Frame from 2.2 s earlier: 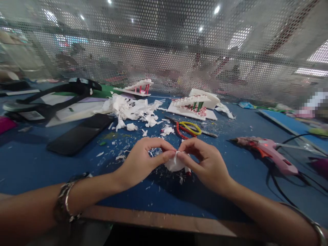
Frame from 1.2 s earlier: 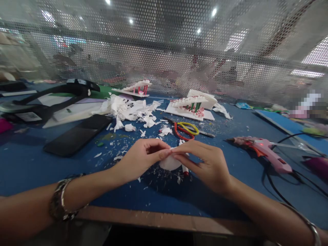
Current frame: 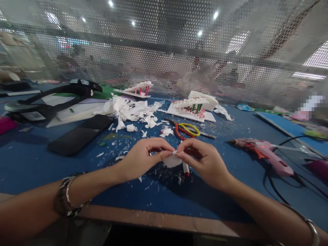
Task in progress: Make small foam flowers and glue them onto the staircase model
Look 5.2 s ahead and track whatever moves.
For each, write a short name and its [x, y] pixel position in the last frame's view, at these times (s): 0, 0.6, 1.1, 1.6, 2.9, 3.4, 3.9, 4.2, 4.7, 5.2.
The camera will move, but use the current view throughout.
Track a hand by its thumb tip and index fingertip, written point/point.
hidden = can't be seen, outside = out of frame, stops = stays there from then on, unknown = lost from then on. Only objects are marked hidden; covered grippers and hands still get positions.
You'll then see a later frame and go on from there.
left hand: [172, 152]/[175, 157] [175, 159]/[172, 156] [175, 159]/[178, 160] [173, 156]/[176, 156] [173, 154]/[172, 160] [173, 157]/[174, 163] [174, 156]/[176, 160] [174, 157]/[176, 159] [176, 160]/[175, 157] [173, 156]/[175, 148]

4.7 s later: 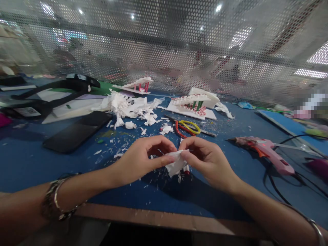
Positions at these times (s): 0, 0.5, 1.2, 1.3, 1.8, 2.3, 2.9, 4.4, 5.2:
white tissue paper piece: [176, 163] [176, 161] [174, 168] [172, 167] [175, 169] [177, 167] [178, 178] [179, 168] [176, 167]
left hand: [176, 159]/[175, 155] [173, 155]/[175, 146] [175, 155]/[173, 158] [174, 154]/[172, 158] [176, 156]/[172, 161] [175, 162]/[174, 159] [174, 154]/[174, 159] [176, 164]/[181, 165] [173, 160]/[180, 158]
right hand: [180, 152]/[180, 155] [179, 153]/[182, 155] [179, 160]/[175, 154] [178, 162]/[175, 162] [179, 161]/[176, 161] [179, 156]/[180, 160] [178, 158]/[182, 160] [180, 165]/[184, 164] [181, 159]/[184, 165]

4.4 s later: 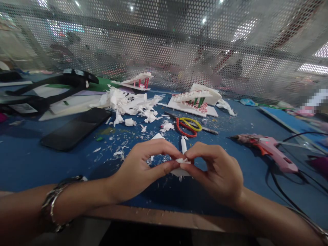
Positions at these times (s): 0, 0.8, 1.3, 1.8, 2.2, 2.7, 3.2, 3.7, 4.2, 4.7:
white tissue paper piece: [181, 167] [177, 166] [172, 168] [173, 166] [178, 169] [185, 165] [180, 167] [172, 154] [170, 142] [168, 137]
left hand: [178, 164]/[183, 164] [175, 159]/[182, 157] [176, 152]/[174, 154] [174, 151]/[175, 154] [176, 156]/[176, 160] [181, 162]/[183, 172] [182, 164]/[180, 168] [178, 157]/[176, 154] [168, 142]/[169, 131] [156, 128]/[159, 121]
right hand: [182, 165]/[186, 163] [183, 158]/[186, 164] [176, 164]/[177, 158] [180, 157]/[175, 156] [181, 156]/[181, 159] [181, 152]/[180, 156] [184, 153]/[183, 156] [178, 152]/[180, 149] [186, 145]/[181, 139] [186, 135]/[180, 132]

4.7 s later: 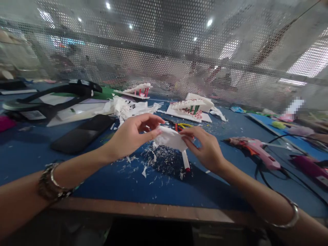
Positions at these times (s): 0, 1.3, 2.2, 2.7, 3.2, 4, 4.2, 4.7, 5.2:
white tissue paper piece: [170, 139] [158, 146] [159, 145] [157, 147] [158, 145] [158, 143] [158, 144] [158, 143] [158, 141]
left hand: [161, 130]/[163, 125] [157, 177]/[151, 175] [153, 176]/[155, 172] [150, 177]/[153, 174] [149, 172]/[152, 170] [147, 162]/[151, 162] [150, 166]/[151, 167] [152, 163]/[150, 165] [150, 161]/[151, 164]
right hand: [185, 137]/[180, 134] [158, 175]/[156, 175] [158, 165]/[158, 169] [162, 168]/[156, 172] [158, 168]/[156, 170] [158, 165]/[158, 169] [159, 167]/[157, 170] [157, 164]/[158, 167] [155, 164]/[158, 166]

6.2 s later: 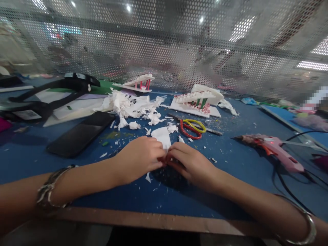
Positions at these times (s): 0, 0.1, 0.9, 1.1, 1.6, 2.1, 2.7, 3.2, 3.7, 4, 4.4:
white tissue paper piece: [161, 140] [161, 139] [170, 151] [174, 157] [174, 161] [174, 163] [175, 158] [175, 162] [177, 163] [177, 164] [178, 166]
left hand: [163, 163]/[160, 164] [166, 161]/[162, 162] [173, 154]/[174, 158] [171, 151]/[171, 156] [171, 151]/[171, 157] [171, 154]/[172, 160] [170, 151]/[175, 154] [173, 153]/[172, 154] [173, 151]/[172, 155] [175, 156]/[175, 156] [173, 149]/[169, 152]
right hand: [169, 160]/[167, 163] [171, 157]/[168, 159] [178, 152]/[172, 154] [179, 152]/[172, 155] [175, 156]/[170, 153] [175, 153]/[175, 156] [174, 149]/[175, 150] [176, 151]/[178, 155] [178, 154]/[182, 157] [177, 156]/[184, 159] [178, 151]/[175, 144]

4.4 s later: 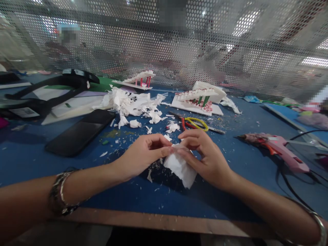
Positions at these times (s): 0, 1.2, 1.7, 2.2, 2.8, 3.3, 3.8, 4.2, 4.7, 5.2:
left hand: [175, 149]/[171, 152] [176, 156]/[173, 161] [177, 157]/[174, 162] [175, 155]/[178, 157] [175, 155]/[176, 157] [176, 153]/[175, 153] [177, 157]/[179, 159] [175, 152]/[174, 156] [174, 154]/[174, 158] [175, 155]/[176, 160]
right hand: [180, 151]/[178, 143] [186, 158]/[177, 156] [181, 156]/[179, 158] [181, 152]/[182, 153] [183, 154]/[179, 152] [180, 151]/[181, 155] [181, 155]/[181, 157] [180, 156]/[177, 154] [181, 157]/[175, 155] [180, 154]/[181, 158]

